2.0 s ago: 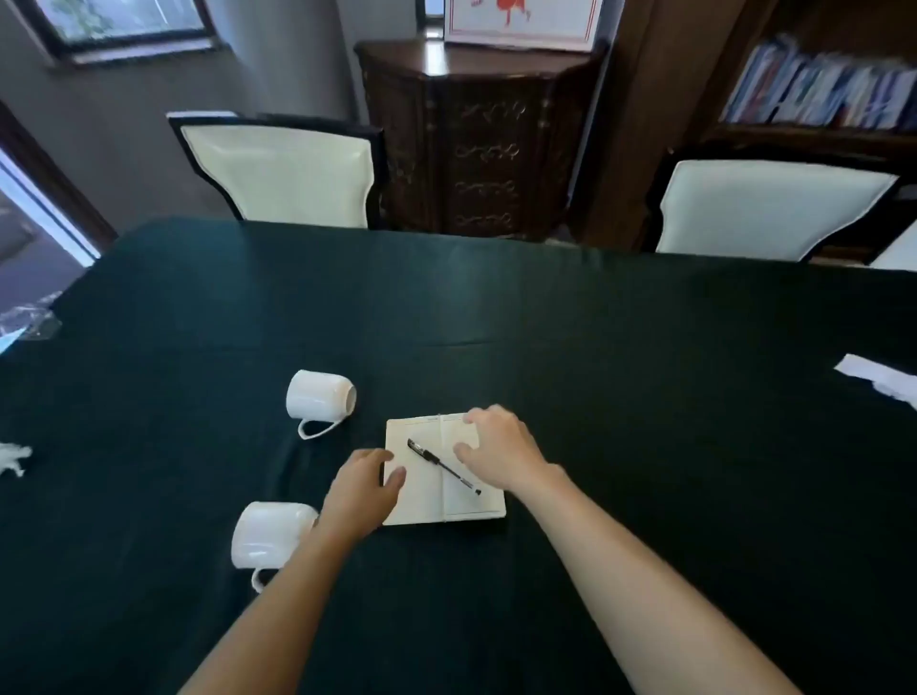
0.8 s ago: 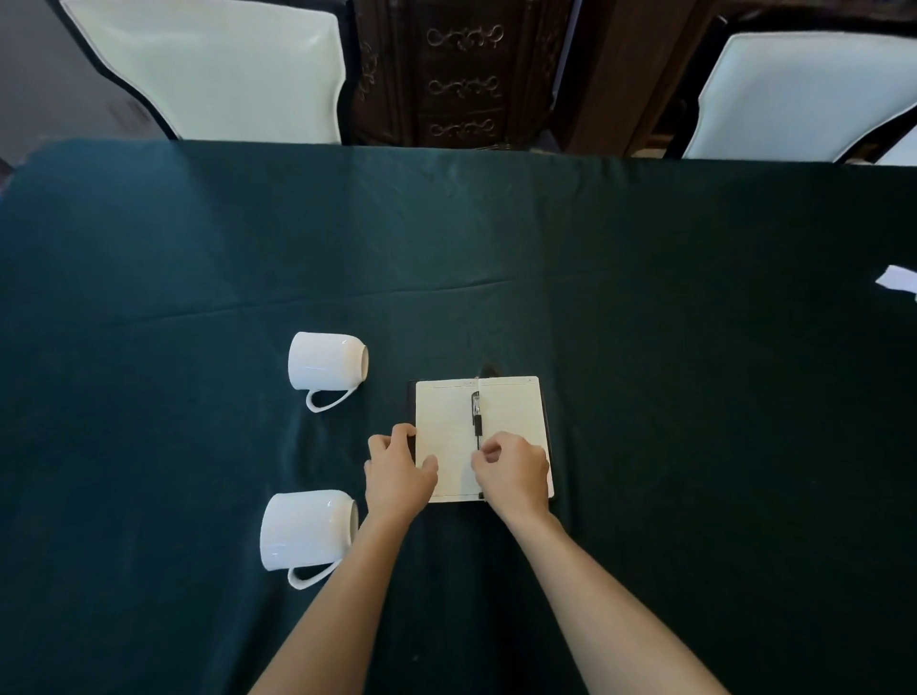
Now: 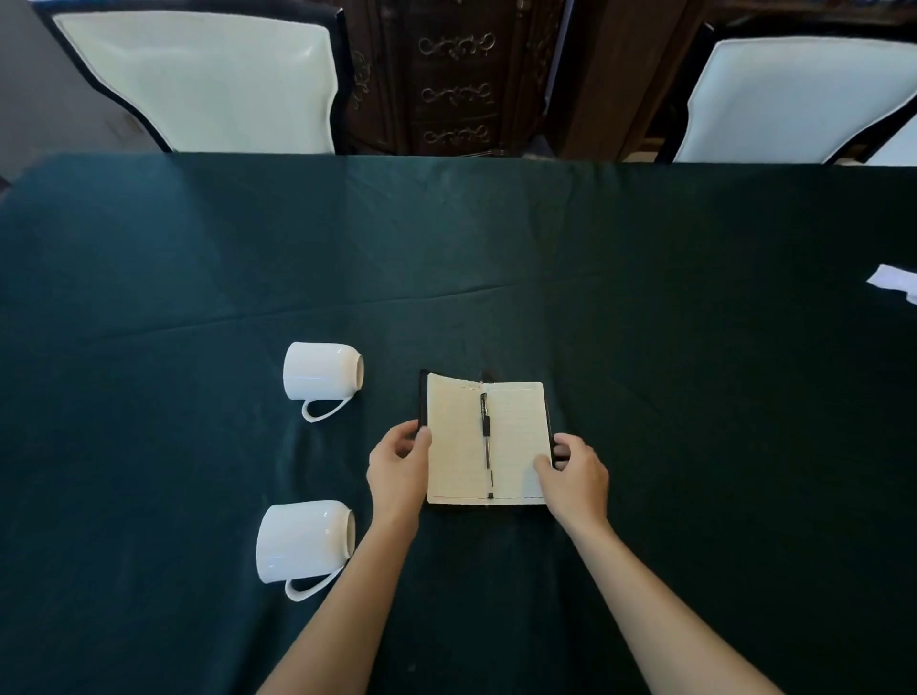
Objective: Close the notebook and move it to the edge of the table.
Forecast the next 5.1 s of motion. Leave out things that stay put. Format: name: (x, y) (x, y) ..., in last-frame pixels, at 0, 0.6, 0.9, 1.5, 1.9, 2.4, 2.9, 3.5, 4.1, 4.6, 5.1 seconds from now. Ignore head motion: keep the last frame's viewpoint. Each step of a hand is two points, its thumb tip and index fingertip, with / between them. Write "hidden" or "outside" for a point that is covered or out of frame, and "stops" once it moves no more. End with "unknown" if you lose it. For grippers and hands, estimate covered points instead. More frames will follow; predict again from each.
brown notebook: (486, 440) (519, 439) (503, 459) (734, 606) outside hidden hidden hidden hidden outside outside
left hand: (421, 427)/(419, 421) (514, 467)/(484, 428) (468, 427)/(449, 395) (718, 545)/(735, 539) outside unknown
right hand: (541, 457)/(555, 440) (531, 449)/(542, 442) (522, 476)/(520, 455) (790, 693)/(785, 618) outside unknown

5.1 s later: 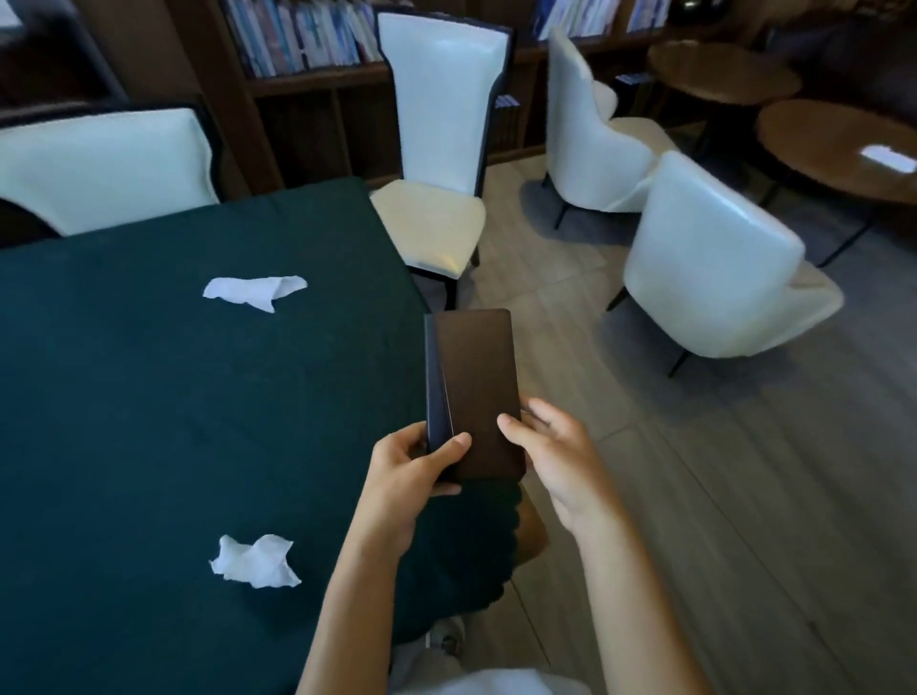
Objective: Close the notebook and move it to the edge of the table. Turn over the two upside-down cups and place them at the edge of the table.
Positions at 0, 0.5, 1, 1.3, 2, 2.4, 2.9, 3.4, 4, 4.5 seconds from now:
brown notebook: (473, 394) (444, 447) (449, 462) (454, 464) (454, 464) (453, 487) (453, 487) hidden hidden hidden
left hand: (463, 434)/(464, 428) (448, 468)/(446, 472) (453, 485)/(442, 488) (461, 486)/(438, 499) (452, 533)/(429, 525) (372, 620)/(356, 593) outside unknown
right hand: (502, 416)/(500, 403) (466, 453)/(466, 442) (475, 461)/(475, 454) (484, 471)/(484, 460) (497, 504)/(497, 488) (450, 547)/(464, 490) outside outside unknown

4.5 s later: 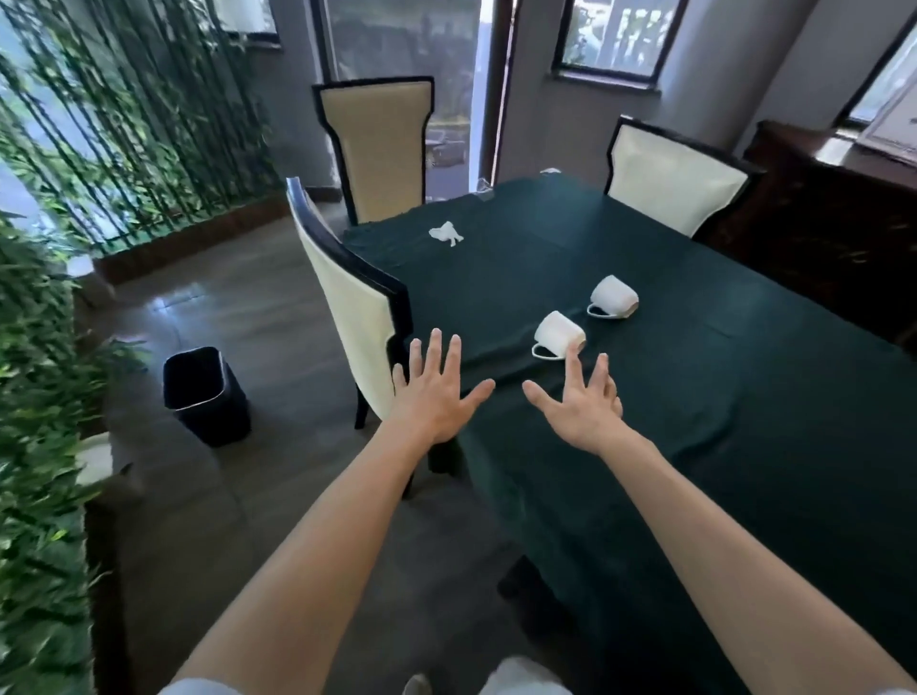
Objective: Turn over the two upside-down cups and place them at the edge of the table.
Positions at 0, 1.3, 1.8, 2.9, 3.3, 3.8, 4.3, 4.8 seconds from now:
white mug: (559, 335) (561, 331) (551, 331) (543, 356) (536, 363) stops
left hand: (489, 380)/(451, 335) (531, 325)/(535, 332) (514, 318)/(511, 335) (531, 339)/(542, 339) (521, 350)/(530, 351) (532, 338)/(536, 342) (584, 280)/(583, 291) (597, 281)/(601, 298)
right hand: (527, 382)/(574, 344) (544, 346)/(570, 317) (536, 335)/(559, 311) (527, 366)/(560, 345) (525, 377)/(556, 354) (563, 392)/(568, 372) (608, 315)/(632, 300) (606, 302)/(629, 281)

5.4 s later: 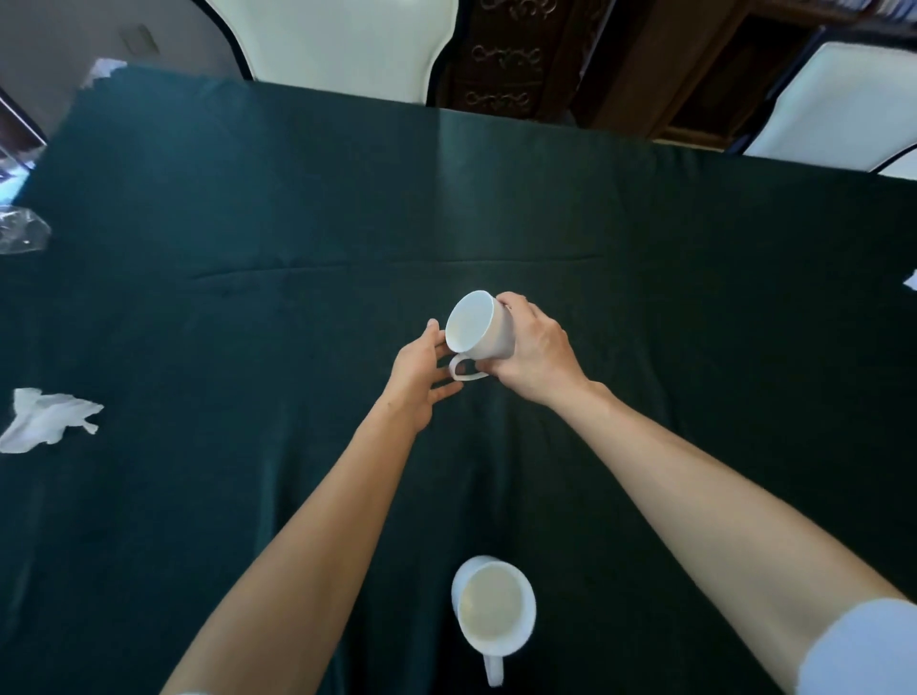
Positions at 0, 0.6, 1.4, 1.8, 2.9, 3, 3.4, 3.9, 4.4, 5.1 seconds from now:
white mug: (493, 605) (493, 605) (493, 605) (493, 605) (495, 604) (500, 610) outside outside hidden hidden
white mug: (480, 327) (615, 484) (613, 611) (601, 618) (594, 610) (594, 604) outside outside hidden hidden
left hand: (435, 324)/(463, 337) (587, 479)/(597, 477) (638, 669)/(599, 620) (620, 679)/(582, 636) (501, 651)/(524, 686) (501, 646)/outside outside outside unknown
right hand: (472, 368)/(498, 306) (595, 529)/(622, 449) (605, 652)/(609, 564) (594, 664)/(600, 559) (578, 660)/(567, 679) (590, 644)/(571, 672) outside outside unknown

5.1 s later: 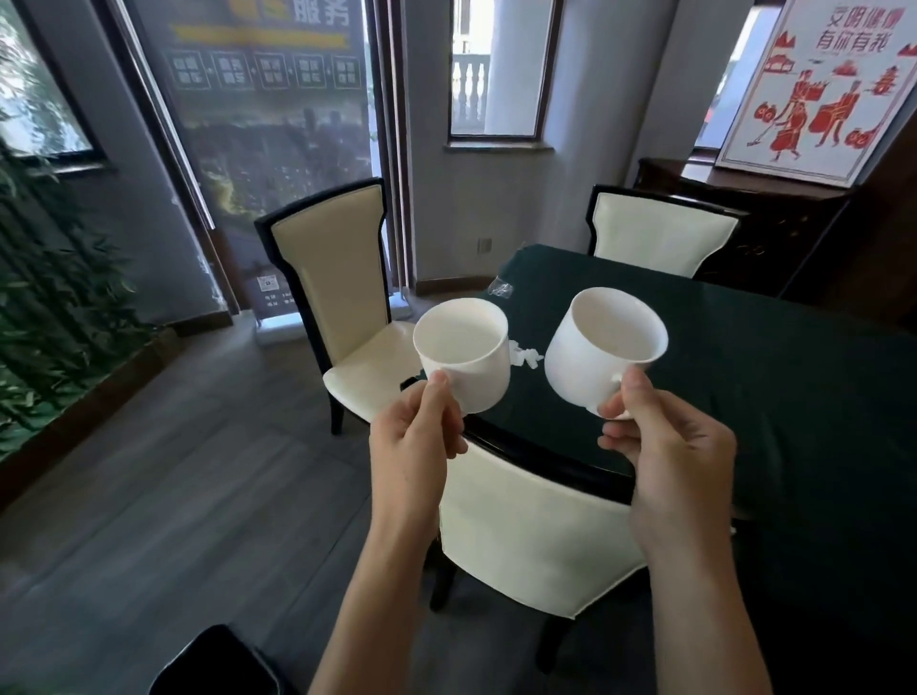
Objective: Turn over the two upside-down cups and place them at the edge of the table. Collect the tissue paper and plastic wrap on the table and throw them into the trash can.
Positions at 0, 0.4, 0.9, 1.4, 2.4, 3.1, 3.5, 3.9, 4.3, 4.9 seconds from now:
white mug: (463, 354) (445, 299) (446, 277) (438, 287) (453, 358) (451, 372) stops
white mug: (603, 350) (568, 292) (529, 283) (520, 291) (495, 376) (493, 383) stops
crumpled white tissue: (524, 355) (524, 355) (524, 355) (524, 355) (524, 355) (524, 355) (524, 355) (524, 355) (524, 355) (500, 329)
left hand: (438, 375)/(451, 434) (430, 308)/(443, 352) (430, 283)/(446, 309) (426, 290)/(432, 302) (443, 361)/(449, 373) (443, 379)/(450, 389) (444, 379)/(448, 387) (432, 338)/(430, 352) (498, 322)/(498, 331) (505, 319)/(505, 324)
right hand: (632, 372)/(605, 413) (585, 293)/(563, 322) (542, 281)/(527, 302) (522, 290)/(509, 298) (484, 381)/(478, 385) (480, 392)/(478, 398) (481, 389)/(480, 394) (522, 375)/(518, 368) (539, 347)/(555, 349) (507, 322)/(501, 321)

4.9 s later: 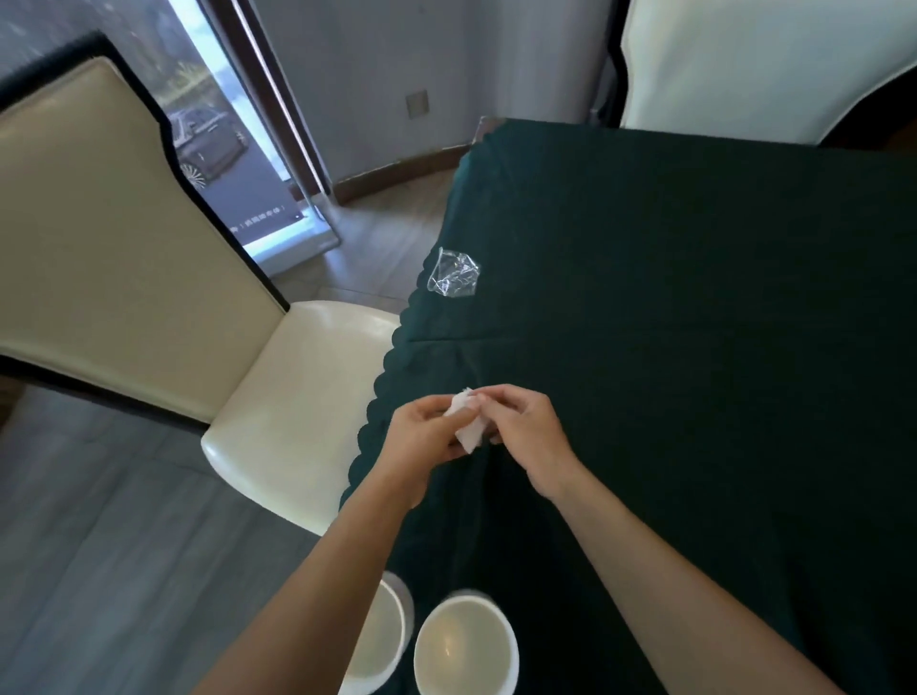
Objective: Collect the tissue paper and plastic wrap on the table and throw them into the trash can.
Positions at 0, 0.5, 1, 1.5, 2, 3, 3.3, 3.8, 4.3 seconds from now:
crumpled white tissue: (468, 420) (430, 392) (446, 406) hidden hidden hidden hidden hidden hidden
clear plastic wrap: (453, 274) (445, 276) (466, 350) hidden hidden hidden hidden hidden hidden
left hand: (475, 408)/(477, 405) (429, 390)/(432, 383) (448, 405)/(455, 391) unknown
right hand: (481, 402)/(467, 403) (440, 307)/(455, 262) (468, 368)/(462, 363) unknown

